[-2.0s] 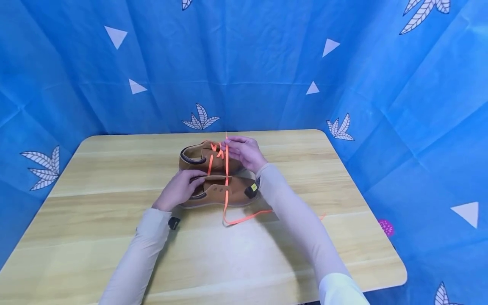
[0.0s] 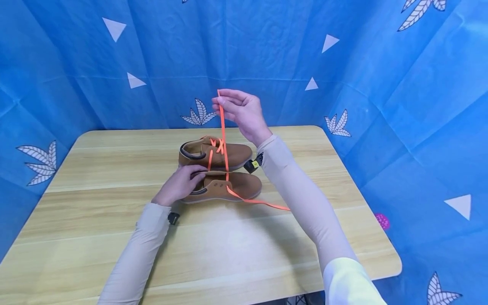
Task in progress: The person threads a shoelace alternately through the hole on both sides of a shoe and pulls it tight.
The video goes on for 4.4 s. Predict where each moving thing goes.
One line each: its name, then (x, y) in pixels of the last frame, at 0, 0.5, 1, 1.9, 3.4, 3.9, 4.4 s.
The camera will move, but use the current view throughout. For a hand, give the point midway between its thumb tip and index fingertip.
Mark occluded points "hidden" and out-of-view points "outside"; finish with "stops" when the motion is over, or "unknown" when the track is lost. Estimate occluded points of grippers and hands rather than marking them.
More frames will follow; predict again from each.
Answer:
orange shoelace: (227, 172) (228, 173) (227, 174) (228, 177) (231, 189) (231, 190) (235, 159)
left hand: (203, 173) (203, 173) (203, 172) (203, 173) (217, 187) stops
right hand: (215, 95) (234, 103) (234, 103) (222, 125) (221, 180) (226, 186) (222, 188)

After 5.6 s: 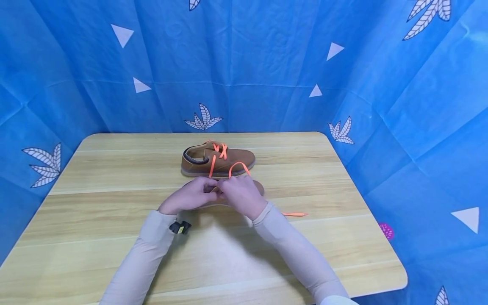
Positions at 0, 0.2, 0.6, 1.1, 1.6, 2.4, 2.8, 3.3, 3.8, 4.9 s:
orange shoelace: (239, 164) (239, 164) (239, 165) (238, 165) (239, 164) (234, 194) (232, 190) (228, 187) stops
left hand: (219, 195) (218, 192) (218, 185) (217, 184) (217, 187) (214, 185) (200, 170) (187, 157) (169, 144) (168, 180)
right hand: (219, 195) (219, 195) (222, 192) (221, 191) (225, 194) (237, 192) (237, 191) (237, 192) (238, 192) (236, 188)

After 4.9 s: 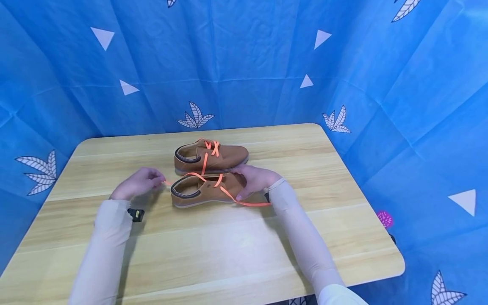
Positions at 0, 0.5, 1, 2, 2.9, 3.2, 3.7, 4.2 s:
orange shoelace: (220, 184) (219, 184) (223, 187) (226, 186) (221, 172) (219, 167) (216, 167) (212, 170)
left hand: (160, 180) (162, 189) (170, 172) (207, 177) (209, 179) (210, 180) (217, 173) (208, 148)
right hand: (228, 185) (230, 187) (233, 203) (226, 185) (221, 145) (218, 128) (204, 126) (195, 138)

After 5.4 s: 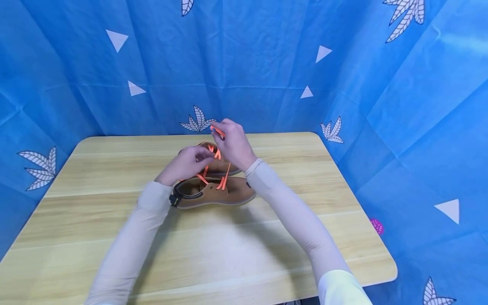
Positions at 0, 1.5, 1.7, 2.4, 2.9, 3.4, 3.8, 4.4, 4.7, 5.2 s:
orange shoelace: (225, 179) (240, 202) stops
brown leather shoe: (216, 193) (230, 211) stops
left hand: (211, 159) (223, 197) (223, 197) (224, 195) (224, 195) (224, 195) (221, 197) (226, 200) stops
right hand: (207, 128) (225, 168) (225, 169) (229, 178) (227, 181) (227, 187) stops

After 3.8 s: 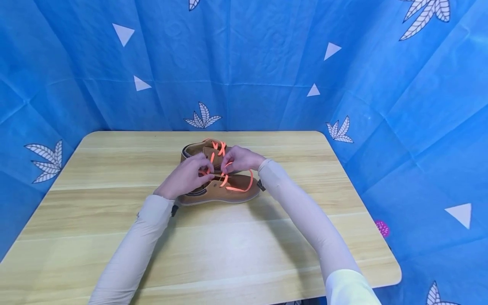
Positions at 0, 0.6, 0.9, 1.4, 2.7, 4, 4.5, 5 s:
orange shoelace: (230, 187) (231, 188) (231, 188) (231, 188) (229, 187) (222, 180) stops
left hand: (211, 178) (216, 182) (216, 181) (218, 182) (208, 180) (200, 219) (193, 234) (192, 238)
right hand: (219, 172) (219, 172) (219, 172) (219, 173) (235, 192) stops

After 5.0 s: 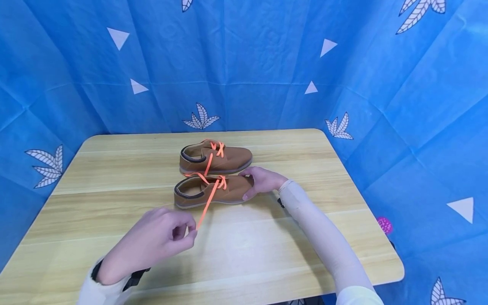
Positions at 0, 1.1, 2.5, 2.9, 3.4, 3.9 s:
orange shoelace: (217, 183) (212, 197) (221, 177) (221, 179) stops
left hand: (189, 238) (195, 229) (206, 189) stops
right hand: (236, 190) (204, 187) (202, 156) (208, 171) (211, 180) (210, 182)

